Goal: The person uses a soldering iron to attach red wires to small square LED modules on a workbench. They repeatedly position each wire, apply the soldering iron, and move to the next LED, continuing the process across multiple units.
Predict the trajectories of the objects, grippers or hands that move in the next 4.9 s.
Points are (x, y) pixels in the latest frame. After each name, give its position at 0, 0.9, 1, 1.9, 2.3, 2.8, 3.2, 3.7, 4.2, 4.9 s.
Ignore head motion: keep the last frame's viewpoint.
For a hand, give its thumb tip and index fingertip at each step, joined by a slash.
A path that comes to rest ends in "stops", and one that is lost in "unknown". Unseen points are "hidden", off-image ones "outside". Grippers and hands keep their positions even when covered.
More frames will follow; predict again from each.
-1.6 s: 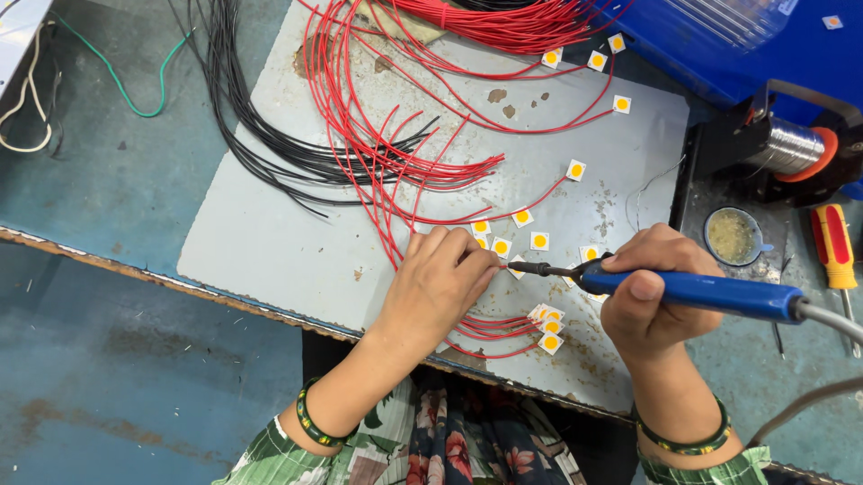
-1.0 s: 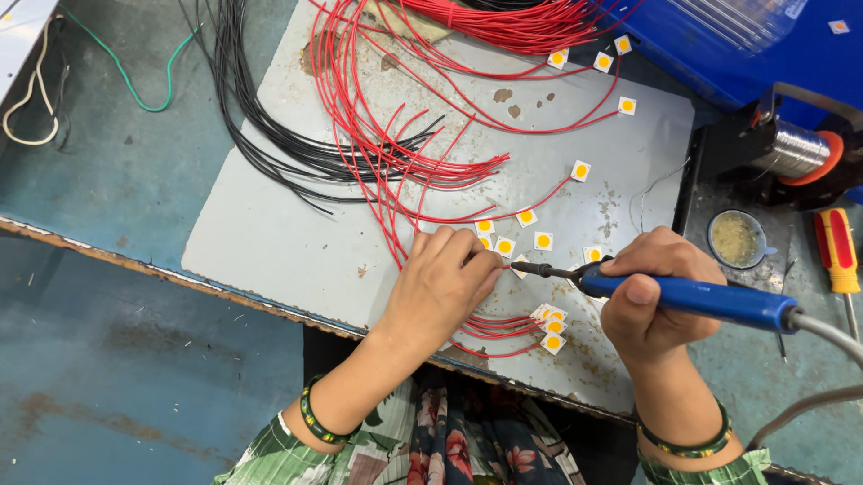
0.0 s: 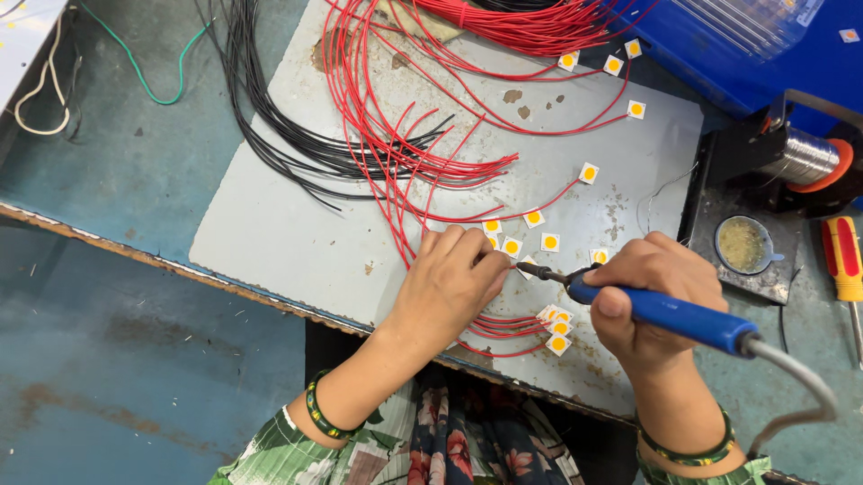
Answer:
blue soldering iron: (645, 304) (740, 303) (750, 309) (788, 311) (796, 308) (784, 306) (784, 304) (781, 306) (720, 315) (689, 310)
square LED module: (527, 267) (546, 295) (555, 305) (590, 314) stops
square LED module: (511, 247) (511, 247) (511, 247) (511, 247) (511, 247) (511, 247) (517, 253) (527, 282) stops
red wire: (403, 242) (426, 254) (430, 257) hidden hidden hidden hidden hidden hidden hidden
red wire: hidden hidden hidden (409, 168) (411, 202) (411, 232) (417, 236) (416, 242) (412, 244) (408, 245)
left hand: (501, 274)/(503, 262) (513, 300)/(518, 292) (516, 319)/(528, 305) (517, 229)/(510, 216) (514, 240)/(512, 228) (503, 261)/(509, 248) (516, 276)/(528, 266) (515, 286)/(518, 276) (501, 292)/(508, 277) (497, 293)/(503, 279)
right hand: (594, 289)/(607, 274) (730, 299)/(708, 268) (742, 307)/(715, 271) (782, 306)/(746, 273) (803, 308)/(760, 271) (791, 304)/(748, 270) (793, 302)/(750, 269) (793, 303)/(750, 270) (695, 307)/(662, 284) (659, 301)/(635, 283)

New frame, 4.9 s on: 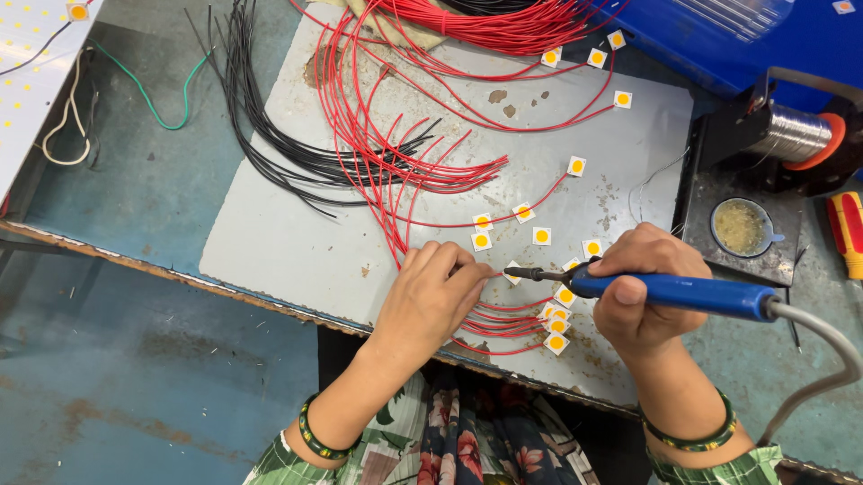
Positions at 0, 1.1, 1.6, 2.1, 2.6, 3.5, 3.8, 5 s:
blue soldering iron: (657, 288) (643, 299) (622, 310) (640, 314) (633, 304) (731, 284) (801, 265) outside
square LED module: (514, 272) (514, 272) (514, 272) (514, 272) (514, 272) (518, 269) (544, 285) (573, 336)
red wire: (394, 242) (393, 244) (395, 243) (397, 243) (398, 243) (398, 241) (416, 251) hidden
left hand: (483, 285)/(487, 271) (483, 289)/(488, 273) (482, 287)/(489, 271) (484, 283)/(489, 270) (486, 282)/(490, 271) (485, 282)/(492, 268) (510, 298)/(520, 284) (567, 325)/(576, 285)
right hand: (622, 281)/(609, 266) (607, 285)/(600, 273) (571, 295)/(581, 280) (602, 305)/(603, 275) (593, 286)/(598, 271) (753, 288)/(729, 254) (862, 280)/(809, 247) outside/(862, 248)

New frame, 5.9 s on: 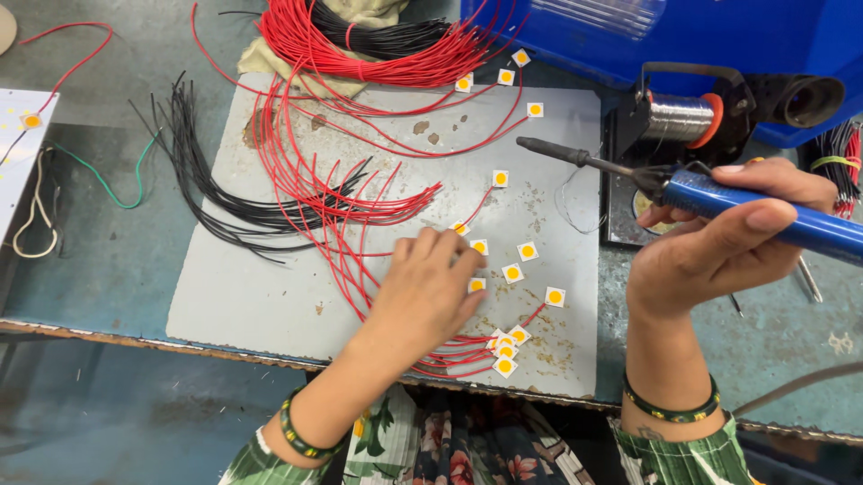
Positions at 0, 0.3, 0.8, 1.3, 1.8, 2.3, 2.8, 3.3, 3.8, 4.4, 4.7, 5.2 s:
blue soldering iron: (742, 210) (758, 194) (715, 201) (698, 219) (684, 235) (689, 230) (695, 225) (680, 238) (658, 254) (552, 306) (542, 305) (538, 305)
square LED module: (527, 251) (526, 250) (506, 267) stops
red wire: hidden hidden hidden (316, 190) (316, 197) (329, 243) (336, 248) (334, 250) (341, 269) (344, 277) stops
left hand: (483, 300)/(480, 266) (516, 282)/(533, 247) (378, 225)/(375, 205) (410, 206)/(404, 200) (409, 207)/(403, 202) (440, 278)/(437, 267) (444, 295)/(469, 278) (431, 293)/(428, 266) (433, 312)/(426, 306) (432, 319)/(427, 309) stops
right hand: (776, 222)/(738, 177) (805, 210)/(756, 172) (764, 208)/(714, 194) (747, 215)/(697, 207) (731, 233)/(682, 215) (743, 222)/(701, 210) (747, 222)/(700, 204) (735, 230)/(692, 215) (697, 252)/(664, 234) (512, 311)/(519, 280) (502, 314)/(511, 283) (501, 311)/(508, 283)

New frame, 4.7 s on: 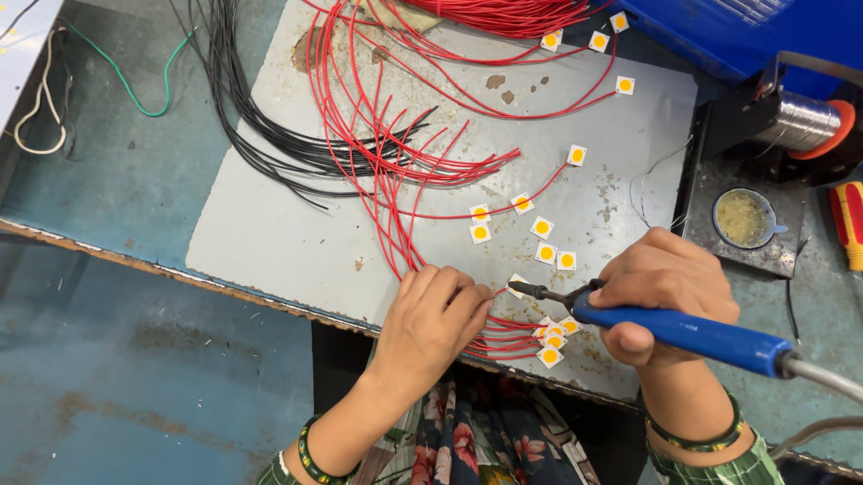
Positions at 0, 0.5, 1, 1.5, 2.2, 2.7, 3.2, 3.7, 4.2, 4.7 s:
blue soldering iron: (663, 325) (656, 324) (649, 326) (630, 331) (640, 325) (666, 323) (649, 322) (688, 317) (711, 305) (763, 287)
left hand: (486, 307)/(486, 296) (487, 306)/(487, 293) (484, 306)/(485, 291) (486, 306)/(487, 291) (490, 304)/(493, 288) (491, 304)/(494, 289) (490, 305)/(493, 290) (490, 303)/(496, 287) (489, 303)/(499, 283) (496, 311)/(503, 297)
right hand: (628, 331)/(610, 289) (625, 326)/(605, 289) (603, 322)/(597, 290) (574, 317)/(590, 293) (589, 313)/(600, 290) (627, 311)/(619, 287) (606, 306)/(604, 288) (666, 289)/(655, 279) (702, 282)/(685, 271) (823, 281)/(779, 263)

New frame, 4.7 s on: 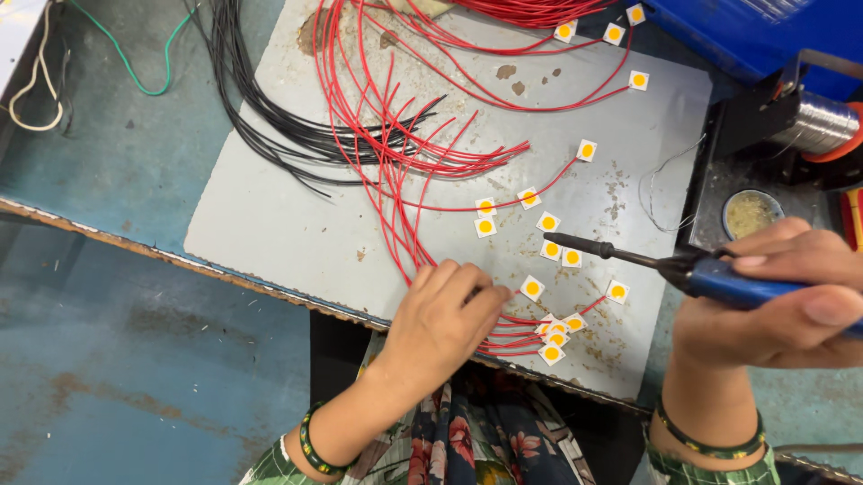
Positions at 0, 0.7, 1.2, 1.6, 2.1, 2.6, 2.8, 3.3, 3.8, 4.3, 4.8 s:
blue soldering iron: (769, 294) (810, 272) (816, 279) (806, 278) (746, 293) (730, 284) (724, 281) (716, 278) (696, 289) (706, 285) (720, 287)
square LED module: (533, 287) (551, 307) stops
red wire: hidden hidden (401, 154) (410, 210) (406, 213) stops
left hand: (497, 308)/(505, 295) (490, 213)/(491, 192) (492, 178)/(490, 172) (527, 278)/(526, 262) stops
right hand: (831, 290)/(784, 270) outside/(818, 247) outside/(817, 251) outside/(808, 254) (721, 272)/(703, 259) (701, 258)/(681, 256) (696, 252)/(674, 254) (683, 250)/(668, 255) (663, 257)/(655, 262) (677, 255)/(660, 259) (686, 261)/(672, 259)

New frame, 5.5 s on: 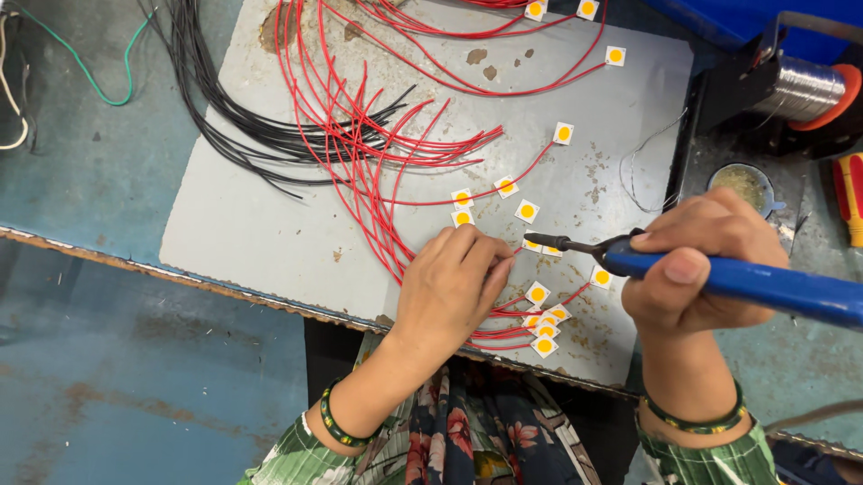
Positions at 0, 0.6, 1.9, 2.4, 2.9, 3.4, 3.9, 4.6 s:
blue soldering iron: (712, 275) (685, 265) (711, 277) (742, 271) (805, 243) (795, 245) (781, 236) (765, 264)
square LED module: (533, 241) (533, 241) (533, 241) (532, 273) (537, 294) stops
red wire: (379, 213) (380, 211) (377, 216) (384, 230) hidden hidden hidden hidden
red wire: hidden hidden hidden hidden hidden hidden (362, 146) (380, 204)
left hand: (509, 265)/(502, 256) (509, 264)/(500, 257) (508, 267)/(497, 260) (506, 289)/(497, 282) (546, 271)/(547, 251) (494, 257)/(518, 243) (466, 180)/(457, 170) (510, 268)/(503, 257)
right hand: (678, 254)/(668, 239) (645, 236)/(643, 239) (677, 252)/(670, 244) (724, 257)/(706, 231) (830, 244)/(799, 208) (806, 234)/(787, 205) (794, 223)/(774, 200) (748, 234)/(727, 229)

